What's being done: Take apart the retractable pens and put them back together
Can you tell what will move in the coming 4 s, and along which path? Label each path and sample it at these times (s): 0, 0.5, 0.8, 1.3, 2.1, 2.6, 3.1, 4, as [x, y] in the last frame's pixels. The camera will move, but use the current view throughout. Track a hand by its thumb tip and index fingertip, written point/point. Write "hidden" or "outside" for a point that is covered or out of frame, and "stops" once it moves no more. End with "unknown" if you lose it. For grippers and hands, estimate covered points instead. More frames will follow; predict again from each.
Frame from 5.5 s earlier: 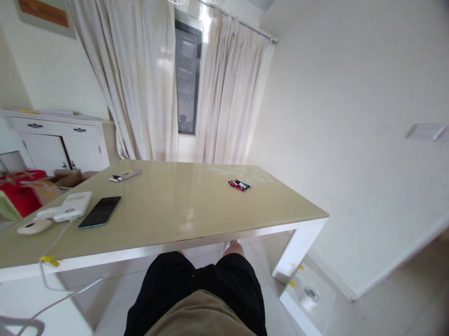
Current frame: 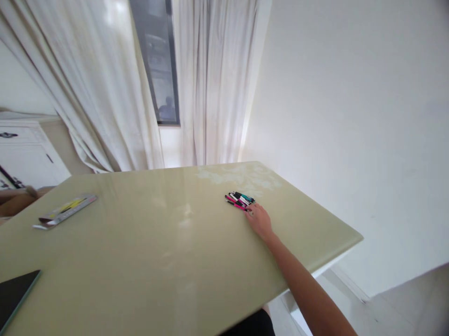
bunch of retractable pens: [239, 201] [239, 201] [238, 199] [237, 199] [236, 198] [239, 200] [237, 202] [219, 201]
right hand: [246, 212]/[245, 211] [246, 213]/[245, 214] [248, 206]/[249, 208] [230, 193]/[229, 194] [244, 189]/[247, 191] [241, 198]/[245, 199] [237, 205]/[237, 201] [211, 199]/[216, 197]

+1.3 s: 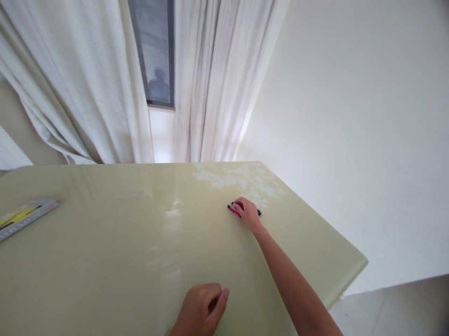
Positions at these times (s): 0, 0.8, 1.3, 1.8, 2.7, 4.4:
bunch of retractable pens: [242, 210] [242, 211] [244, 211] [240, 211] [224, 216] [176, 292]
left hand: [225, 289]/[213, 310] [227, 290]/[215, 309] [229, 291]/[217, 310] [230, 293]/[221, 311] [229, 301]/[222, 315] [200, 282]/[191, 285]
right hand: [235, 203]/[234, 204] [253, 202]/[255, 203] [248, 212]/[251, 211] [240, 216]/[241, 211] [215, 214]/[221, 211] unknown

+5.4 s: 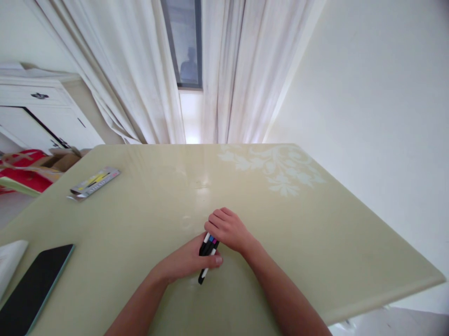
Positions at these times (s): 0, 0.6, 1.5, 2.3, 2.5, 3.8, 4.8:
bunch of retractable pens: [208, 250] [217, 234] [144, 198] [147, 199] [146, 197] [136, 203] [136, 203]
left hand: [221, 256]/[219, 247] [222, 250]/[221, 241] [151, 197]/[132, 191] [158, 199]/[132, 191] [158, 197]/[132, 189] [209, 219]/[208, 235] [214, 221]/[215, 229]
right hand: [210, 225]/[210, 228] [226, 214]/[206, 212] [237, 194]/[233, 195] [232, 203]/[230, 202] [231, 206]/[229, 205] [230, 215]/[231, 219] [224, 224]/[227, 224]

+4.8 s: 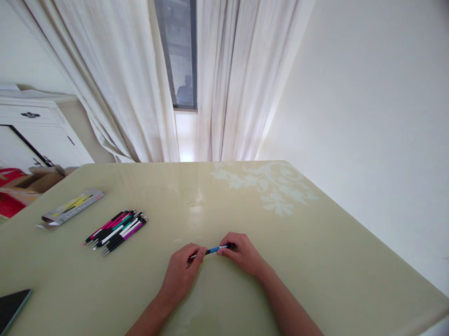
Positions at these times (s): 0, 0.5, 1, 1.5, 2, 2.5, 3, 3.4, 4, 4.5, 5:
blue pen barrel: [219, 248] [219, 251] [220, 252] [216, 257] [217, 258] [221, 256] [221, 256] [220, 256] [223, 256] [227, 250] [244, 224]
left hand: [206, 249]/[207, 257] [208, 251]/[207, 261] [209, 253]/[212, 251] [207, 247]/[208, 255] [201, 241]/[202, 234] [202, 243]/[199, 258] [205, 246]/[201, 254] [207, 251]/[209, 254] [210, 261]/[214, 259] [206, 259]/[209, 259] [207, 257]/[208, 257]
right hand: [217, 251]/[220, 251] [215, 255]/[217, 254] [214, 254]/[209, 254] [210, 260]/[210, 261] [208, 256]/[207, 260] [210, 255]/[208, 256] [209, 252]/[215, 261] [209, 251]/[215, 260] [214, 245]/[224, 260] [219, 238]/[231, 255] [241, 219]/[240, 224]

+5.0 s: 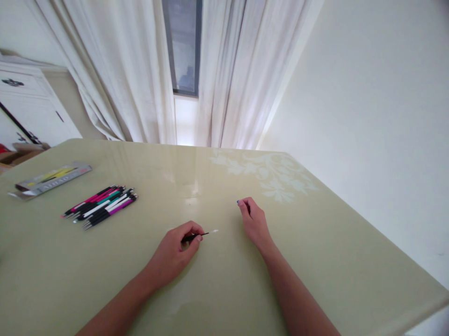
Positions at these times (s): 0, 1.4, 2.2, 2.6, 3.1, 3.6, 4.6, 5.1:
blue pen barrel: [243, 205] [222, 227] [212, 236] [215, 225] [241, 209] stops
thin black ink refill: [203, 234] hidden hidden hidden hidden [204, 232] [224, 210] [218, 213]
left hand: [202, 236]/[203, 237] [201, 235]/[208, 227] [199, 236]/[210, 232] [201, 237]/[209, 218] [205, 239]/[213, 232] [201, 238]/[206, 237] [180, 234]/[195, 208] [182, 237]/[197, 216]
right hand: [240, 200]/[239, 207] [209, 228]/[208, 230] [207, 237]/[202, 242] [213, 226]/[207, 227] [235, 207]/[240, 203] [205, 233]/[204, 234] [229, 222]/[226, 218] [231, 189]/[232, 186]

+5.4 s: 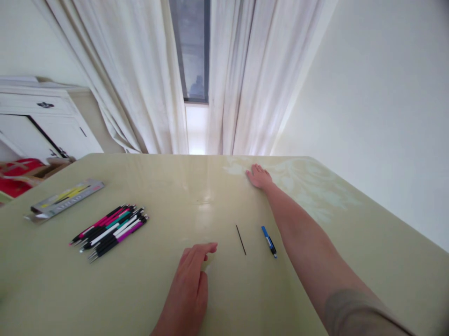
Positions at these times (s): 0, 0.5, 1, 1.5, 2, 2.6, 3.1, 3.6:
black pen grip section: hidden hidden hidden hidden hidden [211, 261] [249, 232] [251, 234]
left hand: [199, 272]/[215, 246] [198, 271]/[216, 245] [199, 265]/[215, 242] [197, 277]/[222, 244] [197, 275]/[225, 241] [218, 262]/[224, 251] [214, 258]/[214, 243] [217, 258]/[220, 252]
right hand: [249, 168]/[253, 162] [255, 178]/[253, 172] [277, 202]/[272, 203] [249, 232]/[244, 235] [248, 237]/[241, 234] [242, 238]/[242, 242] [252, 236]/[254, 240] [257, 233]/[260, 237]

